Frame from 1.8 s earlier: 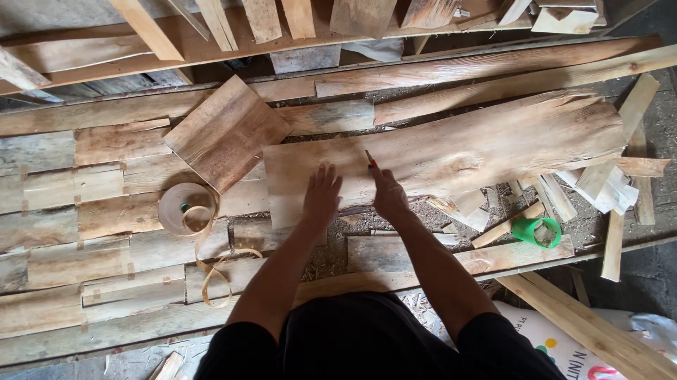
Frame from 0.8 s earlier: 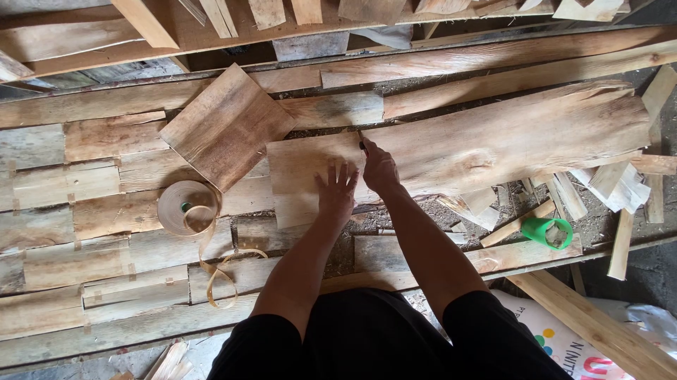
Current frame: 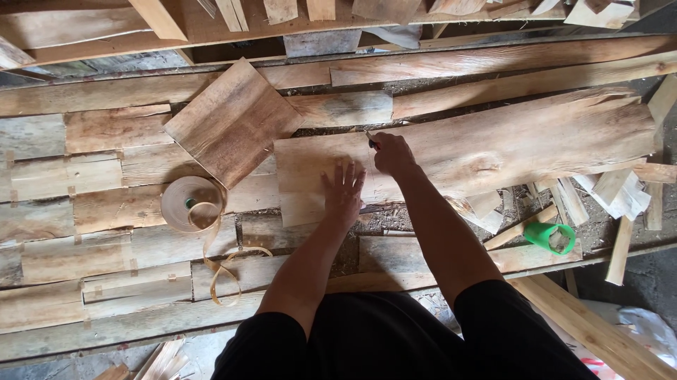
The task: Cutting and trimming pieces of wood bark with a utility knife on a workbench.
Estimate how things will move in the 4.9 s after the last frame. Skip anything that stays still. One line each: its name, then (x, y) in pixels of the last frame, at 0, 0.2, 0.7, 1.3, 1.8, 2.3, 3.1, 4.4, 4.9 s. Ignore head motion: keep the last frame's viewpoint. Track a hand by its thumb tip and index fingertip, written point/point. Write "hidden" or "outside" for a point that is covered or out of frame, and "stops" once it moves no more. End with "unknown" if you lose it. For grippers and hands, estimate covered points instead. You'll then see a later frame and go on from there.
red utility knife: (372, 142) (374, 146) (379, 154) (393, 194) (399, 219) (376, 145) (370, 140) (422, 227) (479, 253)
left hand: (364, 203)/(364, 167) (364, 203)/(364, 167) (366, 205)/(364, 169) (365, 203)/(365, 168) (363, 201)/(364, 167) (366, 204)/(363, 166) (366, 206)/(364, 167) (362, 199)/(363, 163) (288, 187)/(279, 172)
right hand: (379, 151)/(373, 143) (380, 156)/(375, 146) (381, 169)/(375, 157) (386, 199)/(379, 189) (390, 223)/(381, 208) (377, 155)/(376, 140) (375, 157)/(370, 138) (403, 228)/(403, 221) (435, 233)/(437, 230)

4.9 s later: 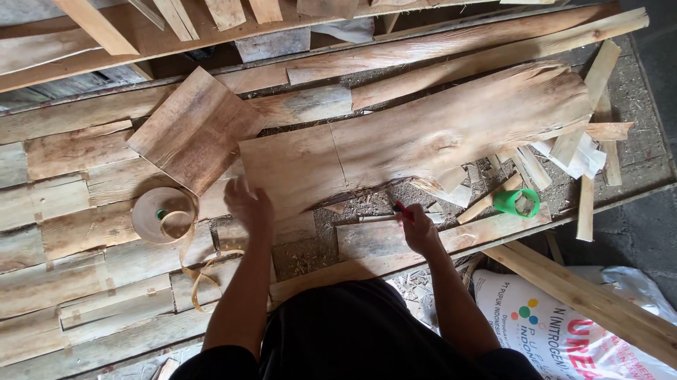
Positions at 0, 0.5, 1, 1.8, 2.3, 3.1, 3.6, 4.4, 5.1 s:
long wood veneer sheet: (423, 137) (427, 141) (436, 140) (415, 124) (407, 112) (442, 107) (438, 102) (450, 102) (451, 101)
square reddish veneer piece: hidden hidden hidden hidden hidden (322, 134) (274, 153) (318, 134) (338, 153)
red utility knife: (400, 208) (417, 226) stops
left hand: (255, 186)/(244, 172) (255, 189)/(234, 173) (243, 184)/(250, 173) (257, 180)/(260, 189) (247, 171)/(248, 180) (336, 173)/(319, 140) (242, 183)/(236, 173) (289, 170)/(297, 158) (348, 207)/(357, 199)
right hand: (403, 217)/(405, 213) (396, 214)/(408, 187) (430, 151)/(426, 146) (409, 99)/(410, 80) (350, 181)/(338, 149) (352, 172)/(339, 151) (366, 172)/(347, 152) (368, 170)/(353, 148) (364, 172)/(353, 150)

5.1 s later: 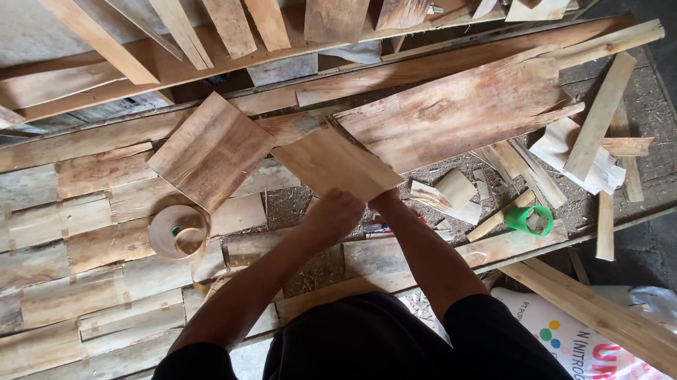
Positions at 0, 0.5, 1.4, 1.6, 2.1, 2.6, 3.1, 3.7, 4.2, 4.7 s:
long wood veneer sheet: (453, 114) (448, 115) (442, 128) (441, 124) (490, 141) (435, 117) (397, 119) (396, 116) (397, 132) (392, 149)
square reddish veneer piece: (336, 165) (277, 130) (273, 172) (270, 171) (216, 159) (218, 146) stops
grey rectangular veneer piece: (379, 258) (379, 258) (379, 258) (379, 258) (379, 258) (379, 258) (379, 258) (379, 258) (381, 263) (344, 232)
left hand: (349, 218)/(357, 210) (235, 151)/(237, 146) (229, 197)/(229, 190) (217, 183)/(214, 178) (172, 193)/(172, 186) (187, 182)/(187, 175) (299, 168)/(296, 163) (294, 161)/(298, 157) (299, 192)/(292, 178) (286, 207)/(280, 190)
right hand: (368, 184)/(357, 162) (372, 188)/(358, 160) (409, 171)/(410, 166) (424, 178)/(429, 172) (460, 190)/(457, 186) (403, 155)/(398, 153) (360, 156)/(360, 153) (399, 259)/(397, 232) (401, 270)/(389, 227) (384, 225)/(375, 191)

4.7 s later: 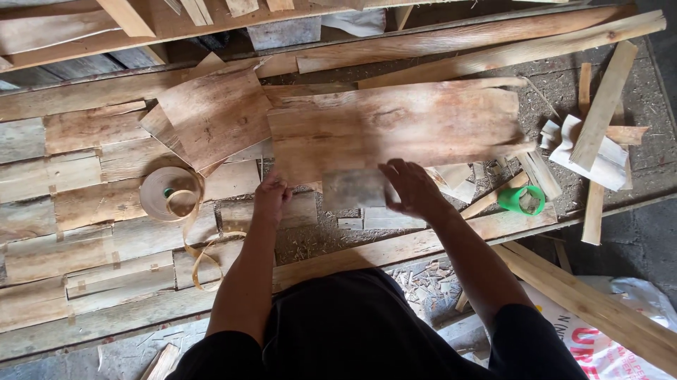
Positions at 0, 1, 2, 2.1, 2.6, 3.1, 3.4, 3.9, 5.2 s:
long wood veneer sheet: (397, 127) (409, 130) (412, 132) (409, 130) (411, 129) (413, 127) stops
grey rectangular veneer piece: (358, 189) (322, 153) (334, 154) stops
left hand: (286, 181)/(281, 163) (295, 166)/(291, 162) (294, 173)/(290, 161) (293, 171)/(288, 163) (293, 169)/(288, 160) (291, 163)/(286, 162) (292, 163)/(289, 161) (292, 163)/(290, 162) (287, 163)/(281, 154)
right hand: (386, 201)/(380, 165) (352, 175)/(343, 136) (405, 169)/(419, 171) (407, 167)/(418, 168) (380, 152)/(384, 156) (377, 157)/(383, 160) stops

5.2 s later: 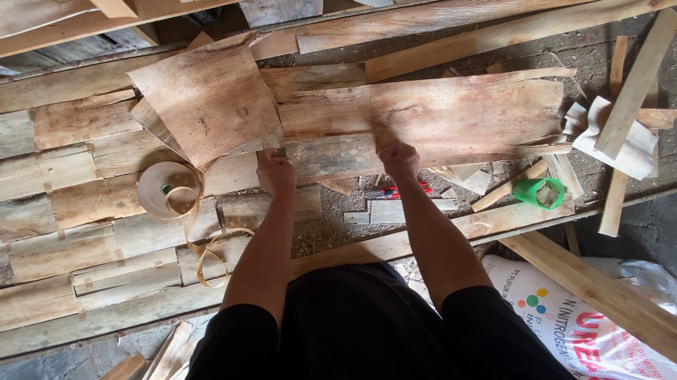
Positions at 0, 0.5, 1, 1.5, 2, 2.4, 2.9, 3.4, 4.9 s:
red utility knife: (401, 191) (401, 191) (401, 191) (393, 196) (397, 161) (384, 146) (379, 145) (376, 146) (369, 147)
grey rectangular veneer piece: (332, 156) (337, 156) (324, 158) (324, 158) (326, 158) (323, 157) (322, 156) (319, 156) (316, 158)
left hand: (283, 160)/(276, 151) (318, 161)/(326, 151) (365, 172)/(369, 155) (363, 169)/(366, 157) (363, 168)/(367, 156) (361, 166)/(365, 153) (363, 163)/(366, 150) (359, 164)/(362, 152) (355, 170)/(357, 158)
right hand: (378, 152)/(385, 155) (378, 154)/(385, 156) (387, 157)/(387, 154) (397, 198)/(399, 189) (403, 174)/(403, 164) (392, 161)/(387, 142) (385, 163)/(383, 144) (381, 158)/(377, 142) (374, 158)/(371, 147)

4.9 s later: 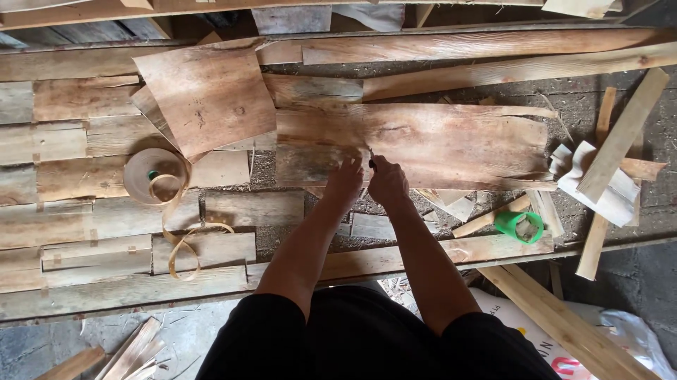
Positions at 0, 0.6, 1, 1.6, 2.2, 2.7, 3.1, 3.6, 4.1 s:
red utility knife: (372, 160) (372, 164) (376, 182) (440, 184) (436, 181) (415, 171) (399, 192) (389, 187) (391, 186)
grey rectangular veneer piece: (318, 166) (318, 163) (320, 163) (329, 158) (324, 169) (332, 169) (343, 164) (351, 147) (353, 145)
left hand: (356, 182)/(359, 171) (360, 174)/(358, 168) (355, 179)/(357, 176) (299, 158)/(291, 151) (285, 183)/(278, 178) (280, 148)/(281, 141) (302, 118)/(304, 115) (371, 191)/(361, 148) (361, 204)/(365, 159)
right hand: (376, 172)/(373, 161) (377, 175)/(373, 164) (378, 193)/(378, 183) (422, 179)/(430, 185) (418, 181)/(427, 181) (400, 174)/(405, 165) (395, 192)/(383, 194) (372, 191)/(375, 192) (373, 189)/(376, 194)

